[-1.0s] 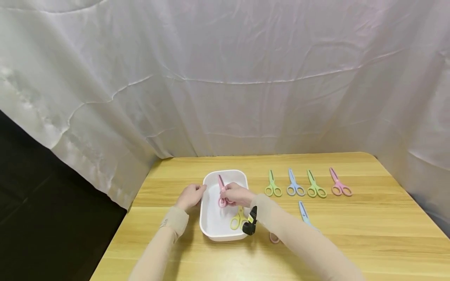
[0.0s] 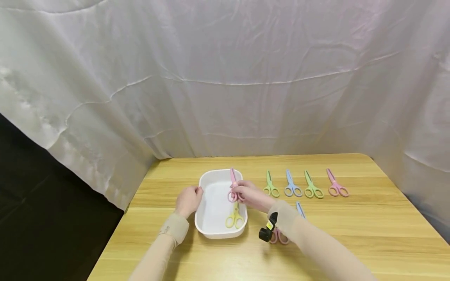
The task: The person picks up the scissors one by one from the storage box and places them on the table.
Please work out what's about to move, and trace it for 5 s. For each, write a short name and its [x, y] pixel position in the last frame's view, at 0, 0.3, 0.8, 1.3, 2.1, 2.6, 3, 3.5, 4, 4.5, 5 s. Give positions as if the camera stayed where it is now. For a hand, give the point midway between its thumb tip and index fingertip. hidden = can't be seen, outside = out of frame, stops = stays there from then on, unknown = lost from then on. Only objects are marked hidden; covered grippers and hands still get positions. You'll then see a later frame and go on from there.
pink scissors: [235, 188] [246, 186] [264, 188] [277, 190] [298, 196] [310, 202] [317, 207] [323, 214] [328, 221] stops
right hand: [232, 190] [243, 186] [262, 188] [275, 190] [295, 196] [307, 202] [313, 206] [319, 212] [326, 218] stops

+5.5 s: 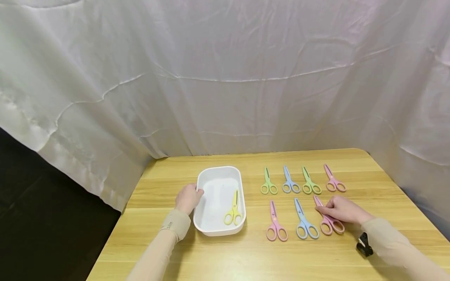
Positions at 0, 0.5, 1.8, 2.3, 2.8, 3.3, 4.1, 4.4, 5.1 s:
right hand: [326, 214] [328, 212] [327, 213] [326, 212] [324, 207] [309, 199] [272, 195] [256, 198] [231, 210]

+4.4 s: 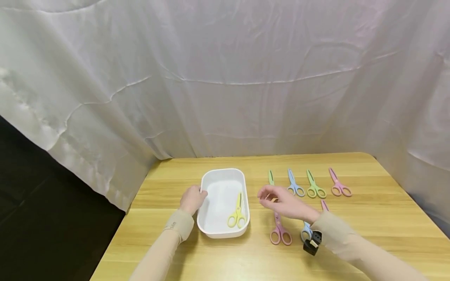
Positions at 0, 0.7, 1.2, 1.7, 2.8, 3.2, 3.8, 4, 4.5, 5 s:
yellow scissors: [238, 214] [238, 214] [238, 214] [239, 217] [239, 215] [234, 211] [229, 210] stops
right hand: [260, 200] [235, 212] [231, 219] [232, 222] [233, 224] [233, 224] [225, 216] [222, 203] [227, 195] [228, 211]

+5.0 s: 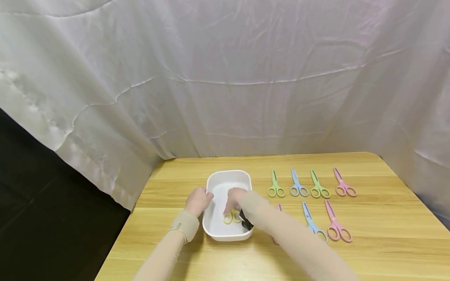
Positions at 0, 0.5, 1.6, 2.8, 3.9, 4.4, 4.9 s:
yellow scissors: [231, 212] [231, 212] [229, 207] [228, 202] [225, 198] [227, 198] [232, 194]
right hand: [230, 211] [228, 211] [226, 208] [228, 200] [220, 195] [223, 194] [227, 192]

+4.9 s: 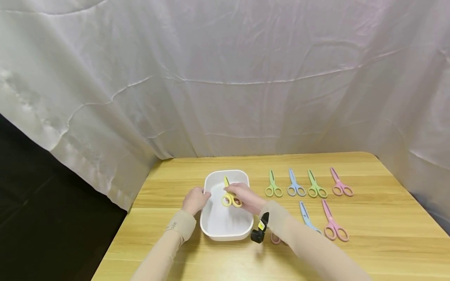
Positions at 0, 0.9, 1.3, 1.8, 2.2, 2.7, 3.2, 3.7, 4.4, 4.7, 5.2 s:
yellow scissors: [230, 194] [255, 188] [269, 188] [286, 192] [301, 193] [319, 196] [341, 204] [355, 217] [360, 224] stops
left hand: [209, 195] [211, 187] [219, 180] [249, 176] [271, 181] [289, 192] [318, 216] [323, 236] [318, 239] stops
right hand: [225, 192] [250, 183] [265, 184] [282, 187] [297, 189] [315, 193] [337, 199] [351, 213] [357, 219] stops

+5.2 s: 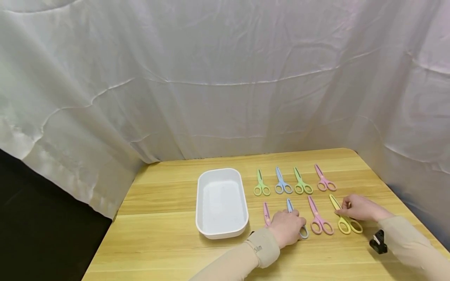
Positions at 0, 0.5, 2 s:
left hand: [304, 234] [297, 227] [280, 235]
right hand: [341, 213] [326, 207] [317, 213]

